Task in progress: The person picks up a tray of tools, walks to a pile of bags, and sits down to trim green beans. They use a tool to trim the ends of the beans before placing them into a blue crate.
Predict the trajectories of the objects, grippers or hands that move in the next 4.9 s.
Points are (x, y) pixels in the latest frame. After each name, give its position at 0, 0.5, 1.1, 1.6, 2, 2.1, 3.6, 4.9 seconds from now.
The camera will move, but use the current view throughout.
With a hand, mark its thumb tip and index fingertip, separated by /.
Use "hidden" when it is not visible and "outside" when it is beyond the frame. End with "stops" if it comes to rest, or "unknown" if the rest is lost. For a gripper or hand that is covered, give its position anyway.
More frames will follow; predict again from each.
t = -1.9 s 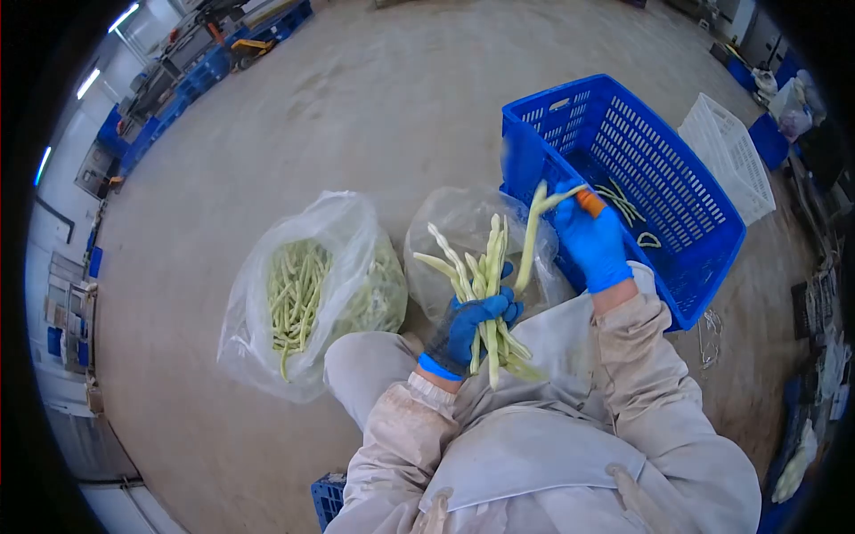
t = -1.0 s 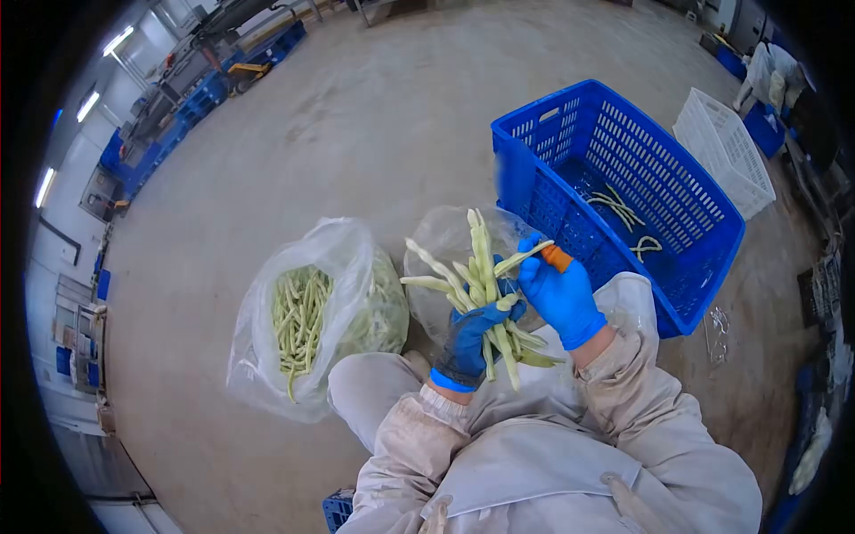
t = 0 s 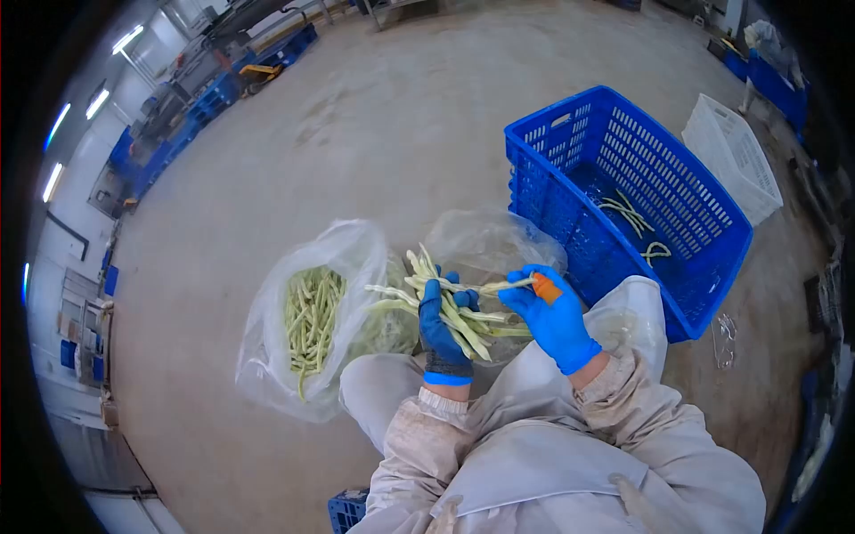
bunch of green beans: (441, 304) (417, 299) (468, 302) (440, 310) (387, 297) (416, 248) (409, 311) (452, 311)
bent pale green bean: (497, 286) (518, 299) (497, 267) (508, 264) (627, 242) (610, 253) hidden hidden
left hand: (432, 284)/(440, 273) (401, 283)/(409, 267) (465, 294)/(475, 261) (424, 294)/(440, 260) (351, 281)/(367, 243) (379, 220)/(397, 183) (393, 296)/(402, 271) (457, 297)/(457, 274)
right hand: (538, 277)/(527, 271) (556, 281)/(543, 277) (542, 244)/(522, 238) (555, 250)/(546, 242) (651, 243)/(645, 239) (636, 251)/(632, 247) (561, 265)/(546, 266) (489, 289)/(482, 292)

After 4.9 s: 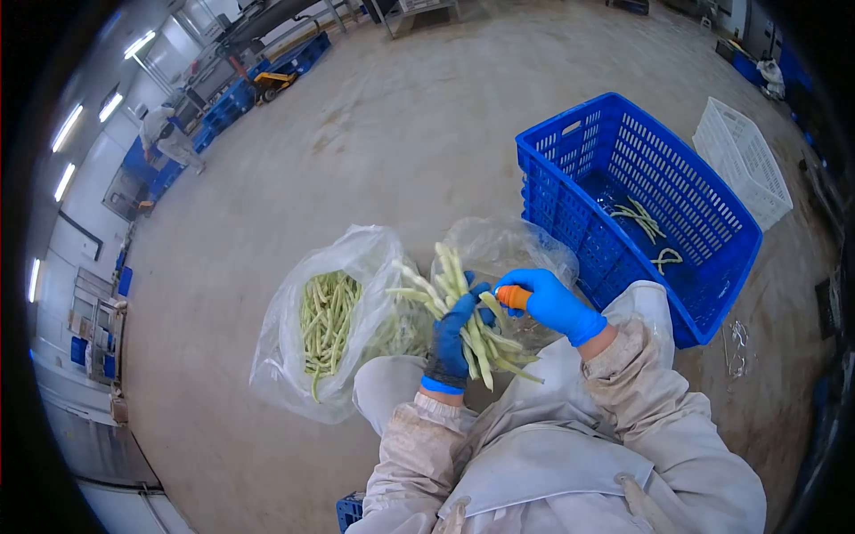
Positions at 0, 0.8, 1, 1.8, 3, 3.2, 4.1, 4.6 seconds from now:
bunch of green beans: (464, 315) (419, 326) (427, 322) (463, 313) (453, 325) (469, 322) (452, 304) (448, 312)
left hand: (468, 301)/(469, 279) (403, 313)/(414, 281) (414, 309)/(425, 277) (478, 316)/(476, 294) (449, 305)/(458, 293) (472, 311)/(475, 292) (461, 296)/(448, 275) (446, 295)/(447, 276)
right hand: (499, 293)/(492, 296) (592, 243)/(582, 234) (534, 289)/(530, 253) (511, 313)/(503, 310) (515, 312)/(500, 282) (508, 297)/(498, 281) (494, 318)/(489, 311) (519, 292)/(511, 281)

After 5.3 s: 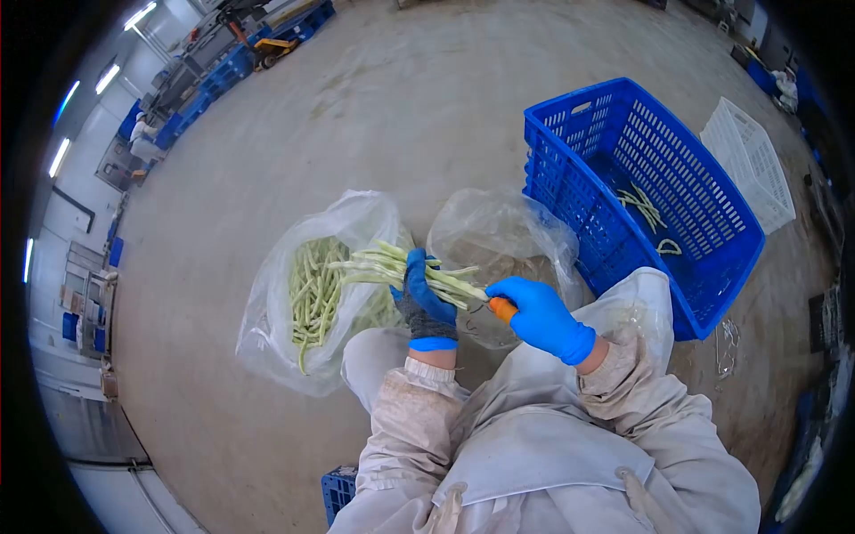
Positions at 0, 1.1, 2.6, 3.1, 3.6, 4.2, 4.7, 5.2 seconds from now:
bunch of green beans: (412, 272) (459, 285) (684, 175) (661, 174) (571, 148) (509, 143) (517, 151) (498, 155)
pale green bean: hidden hidden (712, 204) (693, 179) (611, 160) (574, 200) hidden hidden
left hand: (412, 257)/(417, 252) (478, 283)/(476, 259) (698, 173)/(699, 173) (679, 182)/(677, 170) (576, 172)/(565, 126) (515, 167)/(511, 115) (518, 173)/(517, 126) (515, 153)/(512, 123)
right hand: (496, 306)/(491, 293) (563, 228)/(562, 216) (723, 203)/(712, 195) (710, 176)/(689, 167) (606, 184)/(597, 144) (540, 167)/(530, 147) (538, 173)/(530, 157) (588, 184)/(576, 184)

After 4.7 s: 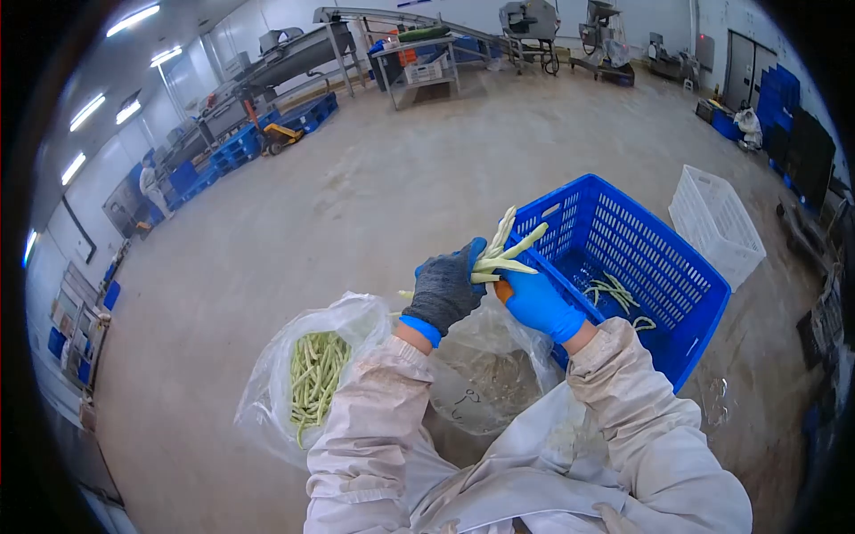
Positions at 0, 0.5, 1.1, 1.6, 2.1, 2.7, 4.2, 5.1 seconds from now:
bunch of green beans: (481, 267) (466, 272) (514, 272) (463, 316) (438, 349) (447, 340) (437, 355) (455, 353)
pale green bean: hidden hidden (564, 329) (505, 323) (483, 358) hidden hidden hidden
left hand: (482, 285)/(480, 247) (477, 270)/(478, 244) (533, 268)/(530, 251) (482, 337)/(475, 311) (457, 367)/(456, 330) (455, 360)/(450, 323) (442, 341)/(437, 315) (461, 344)/(460, 324)
right hand: (499, 283)/(492, 270) (540, 286)/(532, 287) (578, 293)/(568, 291) (527, 308)/(517, 295) (520, 296)/(515, 287) (490, 355)/(484, 352) (489, 351)/(478, 347) (540, 319)/(540, 293)

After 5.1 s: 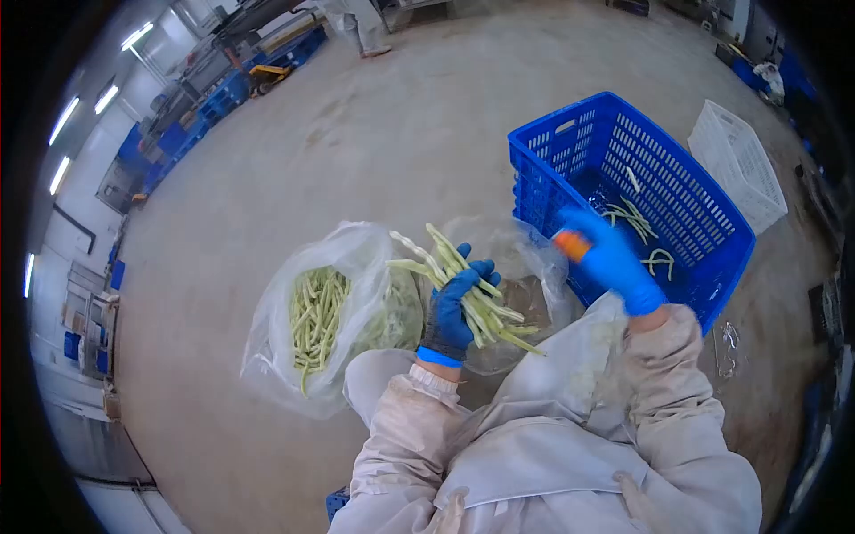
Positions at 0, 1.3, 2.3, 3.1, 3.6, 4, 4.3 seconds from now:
bunch of green beans: (464, 286) (441, 290) (454, 291) (450, 285) (447, 288) (452, 291) (459, 307)
left hand: (470, 275)/(469, 251) (442, 268)/(434, 255) (458, 275)/(458, 254) (457, 266)/(455, 244) (469, 278)/(461, 262) (470, 280)/(462, 262) (471, 299)/(485, 275)
right hand: (563, 247)/(562, 216) (511, 305)/(500, 290) (506, 325)/(489, 303) (516, 310)/(504, 301) (516, 300)/(503, 297) (508, 306)/(499, 301) (518, 279)/(509, 271)

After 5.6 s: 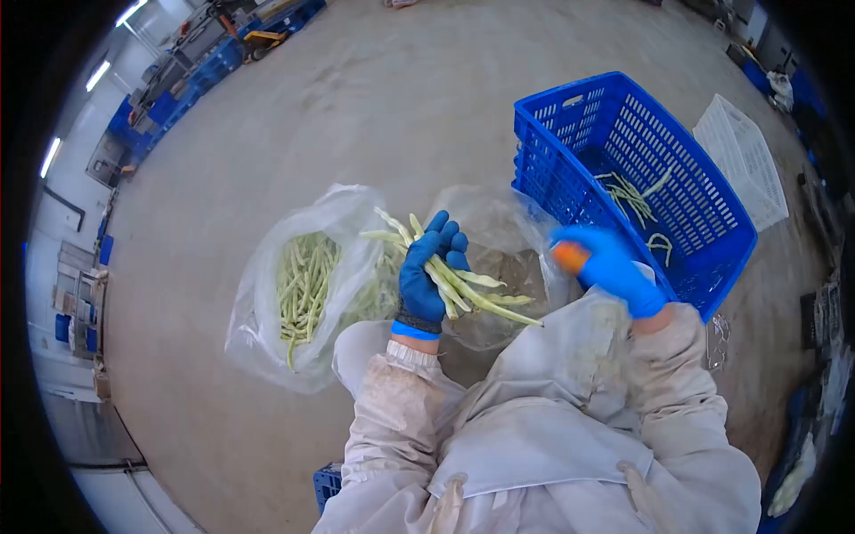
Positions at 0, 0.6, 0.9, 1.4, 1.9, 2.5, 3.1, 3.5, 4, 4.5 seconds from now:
bunch of green beans: (434, 267) (436, 273) (455, 294) (464, 292) (444, 295) (436, 277) (430, 270) (429, 274) (460, 283) (481, 297)
long pale green bean: hidden hidden hidden hidden (454, 238) (422, 226) (418, 231) (409, 243) (467, 236) (503, 265)
left hand: (431, 238)/(442, 217) (436, 242)/(450, 219) (466, 272)/(495, 251) (482, 279)/(495, 243) (448, 272)/(461, 241) (430, 254)/(432, 225) (429, 245)/(424, 234) (431, 251)/(428, 253) (464, 256)/(480, 236) (506, 286)/(511, 270)
right hand: (568, 259)/(557, 235) (520, 307)/(505, 300) (503, 344)/(491, 339) (534, 270)/(517, 260) (646, 181)/(645, 166) (539, 257)/(528, 243) (494, 300)/(483, 285) (498, 300)/(481, 283) (506, 311)/(497, 307) (534, 248)/(532, 240)

